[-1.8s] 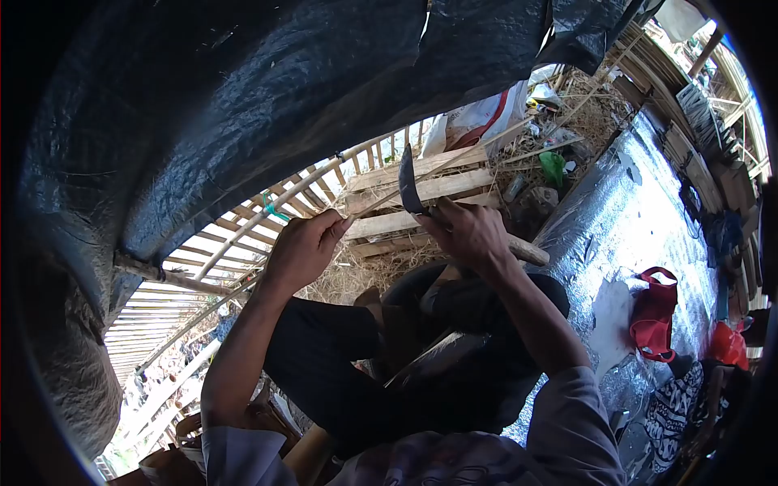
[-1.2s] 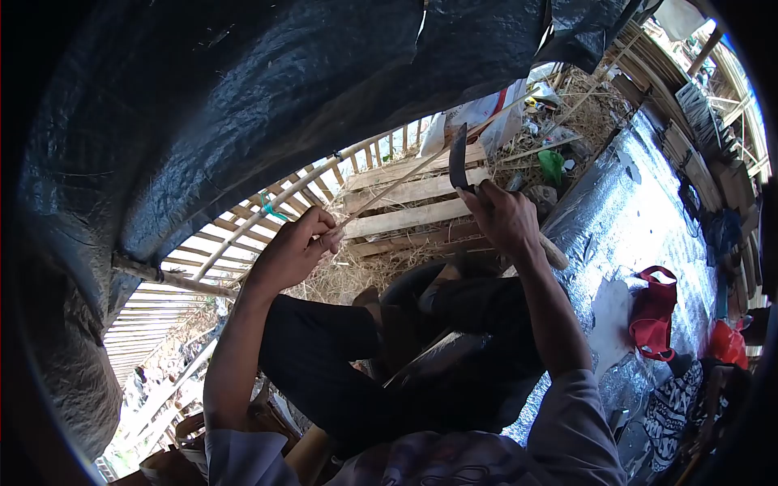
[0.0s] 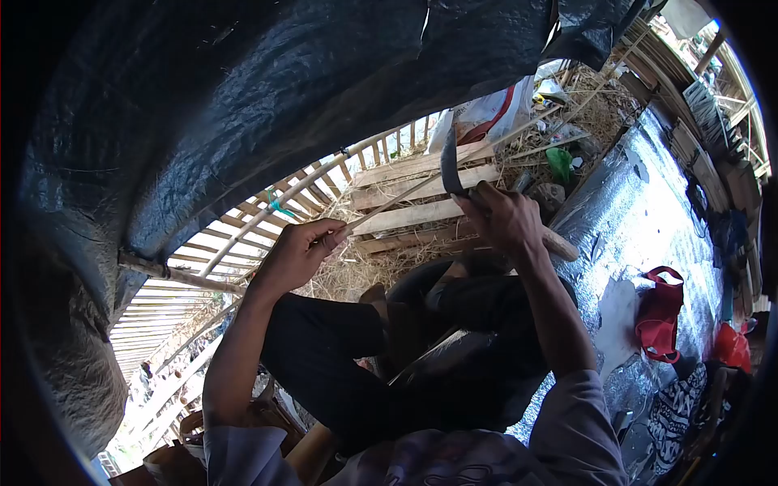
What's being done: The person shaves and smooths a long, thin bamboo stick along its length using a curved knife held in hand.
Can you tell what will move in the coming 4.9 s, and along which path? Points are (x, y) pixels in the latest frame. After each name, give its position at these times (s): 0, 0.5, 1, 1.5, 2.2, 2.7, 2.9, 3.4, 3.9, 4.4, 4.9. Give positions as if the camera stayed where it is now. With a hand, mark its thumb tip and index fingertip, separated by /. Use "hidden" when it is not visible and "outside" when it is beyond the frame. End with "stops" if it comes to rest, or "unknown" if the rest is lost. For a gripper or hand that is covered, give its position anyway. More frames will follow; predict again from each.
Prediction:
curved knife with wooden handle: (466, 194) (475, 193) (464, 199) (462, 205) (459, 202) (440, 215) (452, 202) (474, 191) (474, 192) (471, 195) (460, 198)
left hand: (345, 236)/(344, 229) (343, 239)/(344, 231) (341, 242)/(342, 233) (349, 240)/(349, 231) (351, 234)/(352, 225) (360, 228)/(359, 223) (363, 229)/(361, 224) (354, 230)/(353, 224) (352, 226)/(349, 218) stops
right hand: (461, 202)/(478, 200) (470, 202)/(488, 202) (461, 209)/(478, 206) (459, 213)/(477, 211) (453, 210)/(471, 208) (434, 225)/(453, 217) (443, 216)/(462, 211) (466, 197)/(488, 205) (470, 198)/(490, 205) (465, 205)/(484, 205) (457, 205)/(476, 207)

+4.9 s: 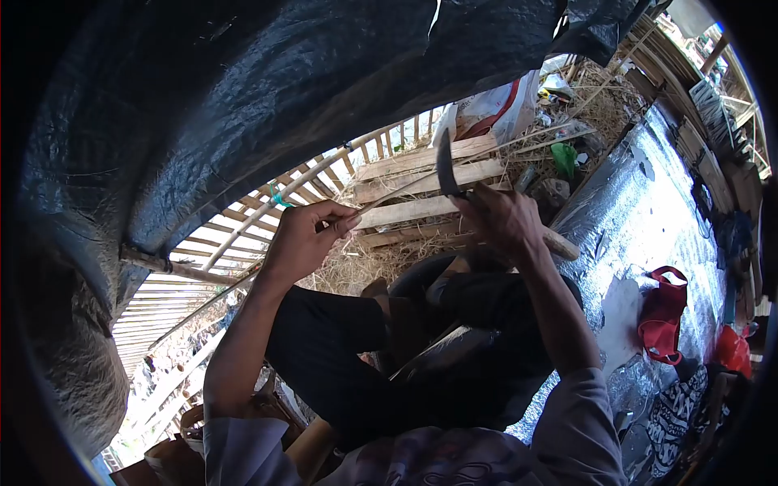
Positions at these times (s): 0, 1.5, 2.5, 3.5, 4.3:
long thin bamboo stick: (368, 207) (371, 205) (375, 203) (389, 197) (384, 194)
curved knife with wooden handle: (462, 196) (464, 192) (463, 194) (456, 193) (476, 182)
left hand: (354, 222)/(351, 215) (355, 221)/(352, 212) (367, 214)/(364, 209) (382, 209)/(377, 206) (374, 211)/(370, 209)
right hand: (459, 203)/(478, 205) (462, 200)/(480, 200) (459, 196)/(479, 198) (455, 199)/(476, 198) (470, 189)/(490, 198)

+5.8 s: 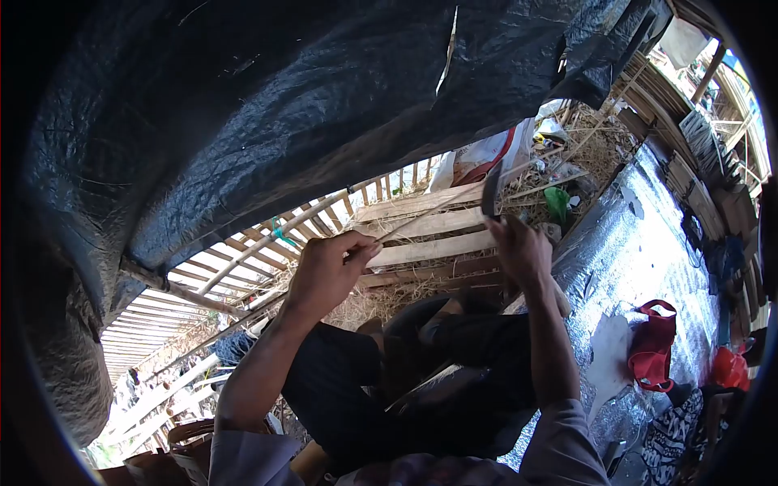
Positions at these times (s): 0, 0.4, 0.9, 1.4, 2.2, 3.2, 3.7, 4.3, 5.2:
long thin bamboo stick: (384, 238) (391, 230) (411, 192) (410, 177) (387, 190) (396, 216) (395, 208) (379, 225) (378, 235)
curved knife with wooden handle: (498, 220) (517, 218) (480, 209) (422, 221) (410, 224) (513, 174) (469, 202) (481, 195) (516, 187)
left hand: (376, 249)/(371, 244) (382, 247)/(374, 236) (397, 215)/(395, 198) (391, 204)/(390, 209) (371, 218)/(369, 218) (383, 231)/(375, 233) (377, 231)/(374, 227) (356, 249)/(351, 248) (346, 262)/(339, 265)
right hand: (490, 225)/(505, 235) (511, 214)/(520, 230) (462, 208)/(457, 213) (406, 222)/(397, 227) (395, 223)/(381, 229) (527, 163)/(506, 182) (473, 185)/(456, 207) (493, 179)/(473, 196) (527, 172)/(513, 182)

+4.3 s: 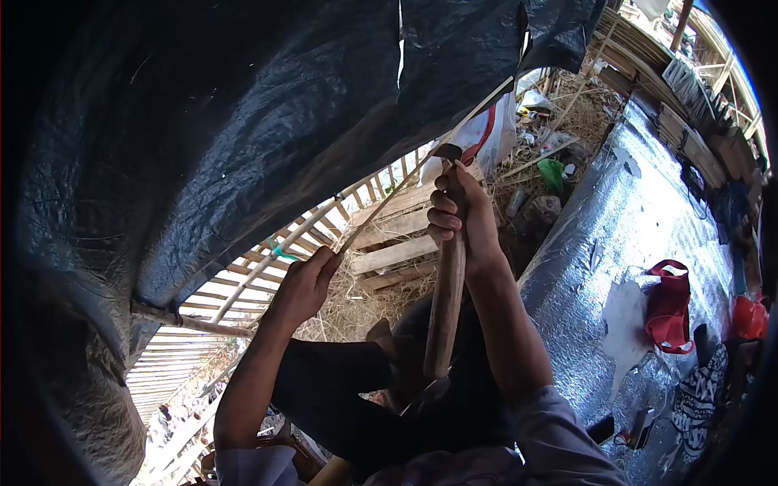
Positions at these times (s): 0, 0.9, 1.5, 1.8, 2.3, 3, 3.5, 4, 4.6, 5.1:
long thin bamboo stick: (357, 232) (359, 242) (371, 251) (331, 208) (346, 218) (339, 243) (360, 271) (345, 262) (343, 260) (326, 266)
curved knife with wooden handle: (452, 186) (490, 170) (541, 177) (526, 188) (425, 207) (504, 178) (482, 207) (490, 209) (481, 203) (455, 218)
left hand: (338, 260)/(334, 260) (331, 275)/(326, 278) (322, 287)/(316, 292) (296, 269)/(292, 276) (303, 267)/(301, 285) (296, 285)/(290, 299) (322, 293)/(310, 302) (316, 284)/(306, 293) (322, 277)/(310, 286) (317, 274)/(308, 286)
right hand: (461, 167)/(444, 188) (500, 152)/(486, 166) (554, 156)/(547, 170) (527, 167)/(522, 185) (411, 213)/(426, 217) (500, 185)/(505, 170) (491, 211)/(489, 204) (495, 215)/(496, 210) (485, 209)/(487, 204) (458, 226)/(458, 219)

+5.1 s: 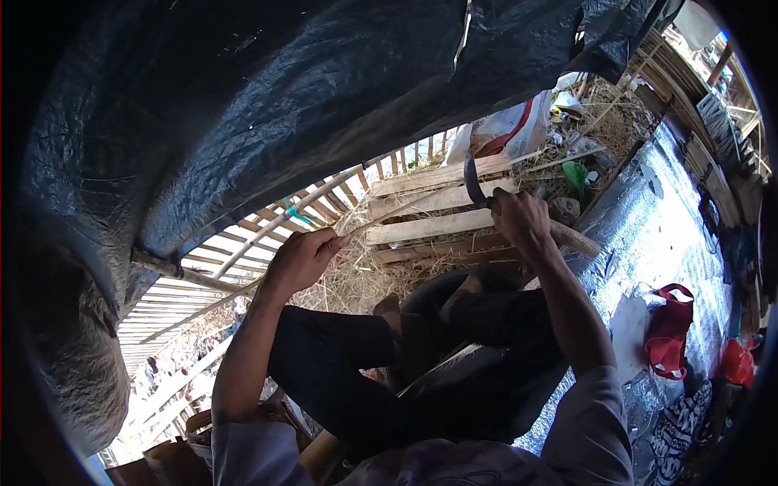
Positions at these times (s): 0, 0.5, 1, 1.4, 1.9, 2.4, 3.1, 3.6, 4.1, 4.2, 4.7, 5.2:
long thin bamboo stick: (356, 232) (357, 228) (379, 238) (386, 234) (389, 230) (392, 230) (392, 228) (397, 226) (402, 220) (402, 219) (404, 217) (406, 224)
curved knife with wooden handle: (492, 203) (494, 199) (452, 226) (448, 230) (442, 241) (434, 238) (447, 236) (445, 232) (446, 227) (458, 219) (462, 216) (436, 234)
left hand: (346, 239)/(332, 251) (348, 235)/(334, 247) (371, 244)/(355, 251) (378, 241)/(363, 248) (380, 238)/(371, 245) (392, 235)/(387, 238) (386, 237)/(388, 230) (391, 235)/(393, 231) (398, 230)/(397, 230) (397, 228)/(397, 228) (396, 227)/(396, 225) (410, 233)/(410, 233)
right hand: (494, 211)/(495, 204) (498, 202)/(498, 200) (461, 233)/(461, 220) (457, 235)/(457, 226) (447, 248)/(451, 233) (446, 240)/(444, 231) (450, 238)/(456, 231) (453, 234)/(456, 227) (456, 231)/(456, 224) (466, 223)/(466, 217) (466, 224)/(475, 217) (438, 234)/(433, 216)

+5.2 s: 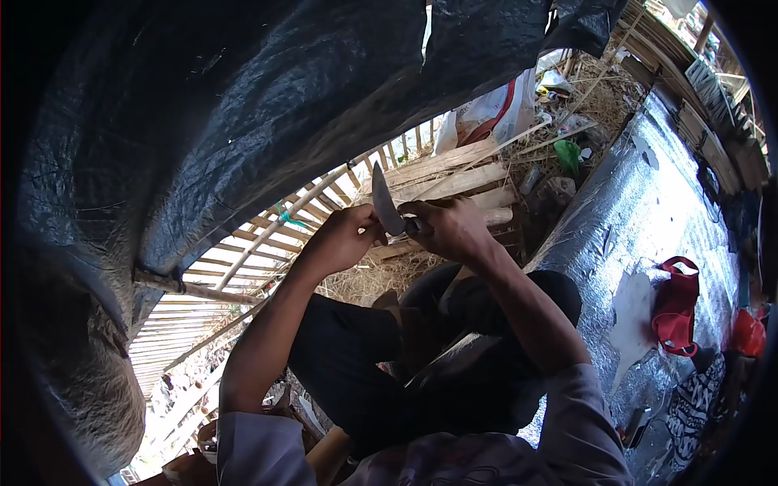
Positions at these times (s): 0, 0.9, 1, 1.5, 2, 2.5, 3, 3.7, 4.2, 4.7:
long thin bamboo stick: (381, 219) (386, 226) (385, 230) (392, 242) (394, 234) (394, 229) (393, 218) (389, 204) (392, 208) (392, 211)
curved knife with wooden handle: (412, 226) (420, 228) (419, 231) (423, 229) (441, 203) (429, 209) (464, 180) (443, 199) (459, 194) (450, 202)
left hand: (384, 228)/(386, 227) (389, 234)/(389, 234) (390, 236)/(391, 235) (392, 245)/(393, 245) (391, 241)/(388, 246) (391, 238)/(386, 242) (388, 228)/(385, 231) (382, 212)/(380, 222) (383, 216)/(387, 231) (384, 220)/(388, 232)
right hand: (414, 225)/(408, 208) (417, 232)/(409, 217) (418, 233)/(413, 221) (424, 236)/(419, 225) (423, 218)/(424, 209) (418, 215)/(425, 207) (437, 186)/(452, 196) (454, 203)/(456, 197) (466, 202)/(472, 197) (457, 205)/(462, 201)

